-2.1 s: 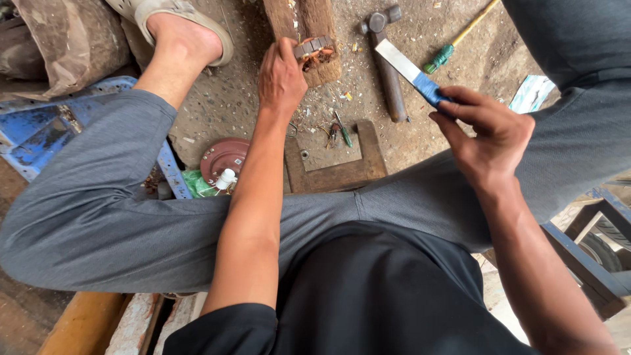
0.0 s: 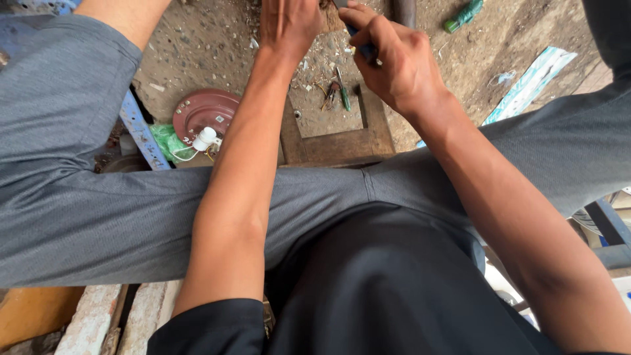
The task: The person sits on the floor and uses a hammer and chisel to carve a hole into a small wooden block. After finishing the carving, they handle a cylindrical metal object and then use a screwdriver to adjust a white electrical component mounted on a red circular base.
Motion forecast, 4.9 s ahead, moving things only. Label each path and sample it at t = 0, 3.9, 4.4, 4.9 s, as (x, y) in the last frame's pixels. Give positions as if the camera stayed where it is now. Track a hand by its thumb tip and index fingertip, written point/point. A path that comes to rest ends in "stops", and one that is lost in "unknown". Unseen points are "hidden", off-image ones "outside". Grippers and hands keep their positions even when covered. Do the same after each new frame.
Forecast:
blue-handled chisel: (357, 35) hidden hidden (326, 38)
wooden-handled ball-peen hammer: (403, 10) (403, 10) (403, 10) (427, 27)

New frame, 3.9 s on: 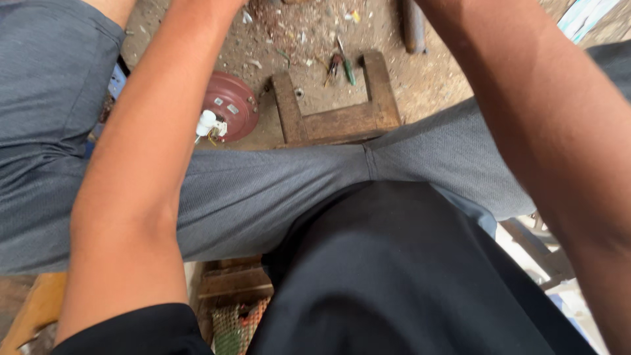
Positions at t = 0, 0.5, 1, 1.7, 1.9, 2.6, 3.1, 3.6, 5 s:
blue-handled chisel: hidden hidden (320, 1) outside outside outside outside outside outside
wooden-handled ball-peen hammer: (414, 25) (414, 25) outside (446, 31) outside (377, 17) (434, 52) (462, 43) (540, 57)

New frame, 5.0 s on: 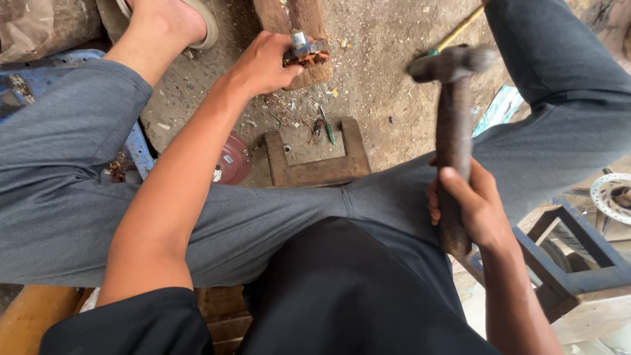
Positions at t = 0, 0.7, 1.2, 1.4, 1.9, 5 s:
blue-handled chisel: (300, 44) (310, 46) (311, 58) (311, 64) (305, 80) hidden
wooden-handled ball-peen hammer: (455, 133) (384, 94) (365, 105) (408, 98) (384, 102) (465, 92)
motor stator with copper windings: (309, 54) (318, 55) (321, 64) (322, 69) (318, 69) hidden
left hand: (296, 68)/(301, 47) (307, 58)/(294, 56) (315, 67)/(304, 56) (305, 83)/(305, 74) (295, 91)/(320, 65) unknown
right hand: (444, 160)/(427, 160) (395, 157)/(409, 136) (389, 150)/(400, 137) (389, 154)/(401, 144) (402, 148)/(418, 136) (455, 132)/(451, 144)

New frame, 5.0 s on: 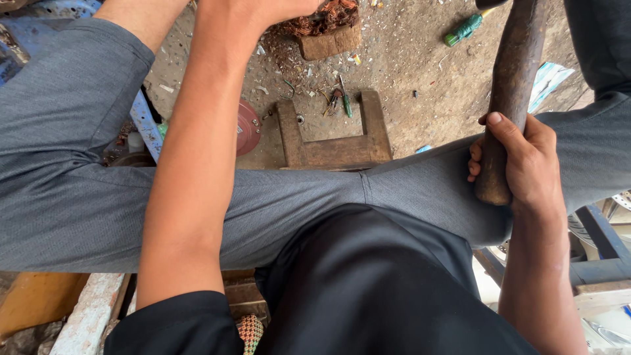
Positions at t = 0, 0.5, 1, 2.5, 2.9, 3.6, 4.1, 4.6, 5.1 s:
blue-handled chisel: hidden hidden hidden (339, 26) (334, 19) outside (329, 64) (402, 84) (368, 38)
wooden-handled ball-peen hammer: (515, 69) (512, 74) (507, 70) (412, 76) (440, 65) (546, 76) outside outside outside
motor stator with copper windings: hidden hidden (331, 16) hidden (346, 26) (326, 14) (326, 14) (343, 26) (352, 29)
right hand: (494, 115)/(486, 128) (493, 115)/(484, 127) (486, 121)/(482, 132) (413, 138)/(431, 128) (430, 131)/(438, 136) (516, 116)/(486, 128) (407, 60)/(408, 25) (395, 92)/(397, 79) (370, 41)/(375, 39)

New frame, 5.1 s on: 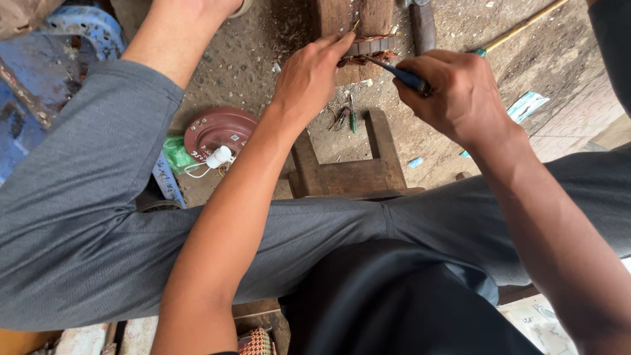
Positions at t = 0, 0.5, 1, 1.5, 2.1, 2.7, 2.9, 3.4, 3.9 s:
blue-handled chisel: (396, 72) (374, 57) (356, 32) (322, 46) (326, 63) (347, 41) (354, 33) (357, 36) hidden
wooden-handled ball-peen hammer: (423, 28) (423, 28) (423, 28) (423, 28) (453, 8) (460, 179) (519, 222) (494, 174) (437, 155)
motor stator with copper windings: (367, 48) (356, 48) (356, 44) (356, 39) (353, 47) hidden hidden hidden hidden
left hand: (315, 63)/(349, 37) (335, 64)/(350, 27) (369, 26)/(357, 29) (343, 39)/(336, 24) (342, 52)/(334, 26) (362, 34)/(360, 13) (360, 38)/(351, 1) (362, 40)/(354, 11) (350, 38)/outside
right hand: (399, 76)/(403, 74) (377, 57)/(387, 59) (368, 23)/(377, 30) (410, 3)/outside (409, 26)/(427, 29) (428, 138)/(431, 134) (442, 172)/(430, 146) (451, 167)/(445, 160) (426, 159)/(429, 155)

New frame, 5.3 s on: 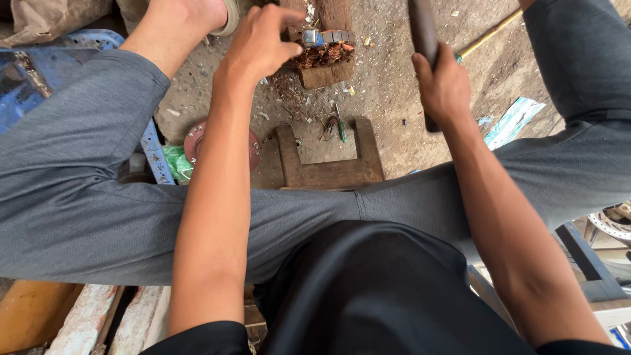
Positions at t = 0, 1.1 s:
blue-handled chisel: (314, 39) (393, 30)
wooden-handled ball-peen hammer: (425, 39) (388, 64)
motor stator with copper windings: (325, 49) (340, 46)
left hand: (303, 51)/(301, 21) (323, 47)/(319, 30)
right hand: (416, 58)/(428, 59) (392, 1)/outside

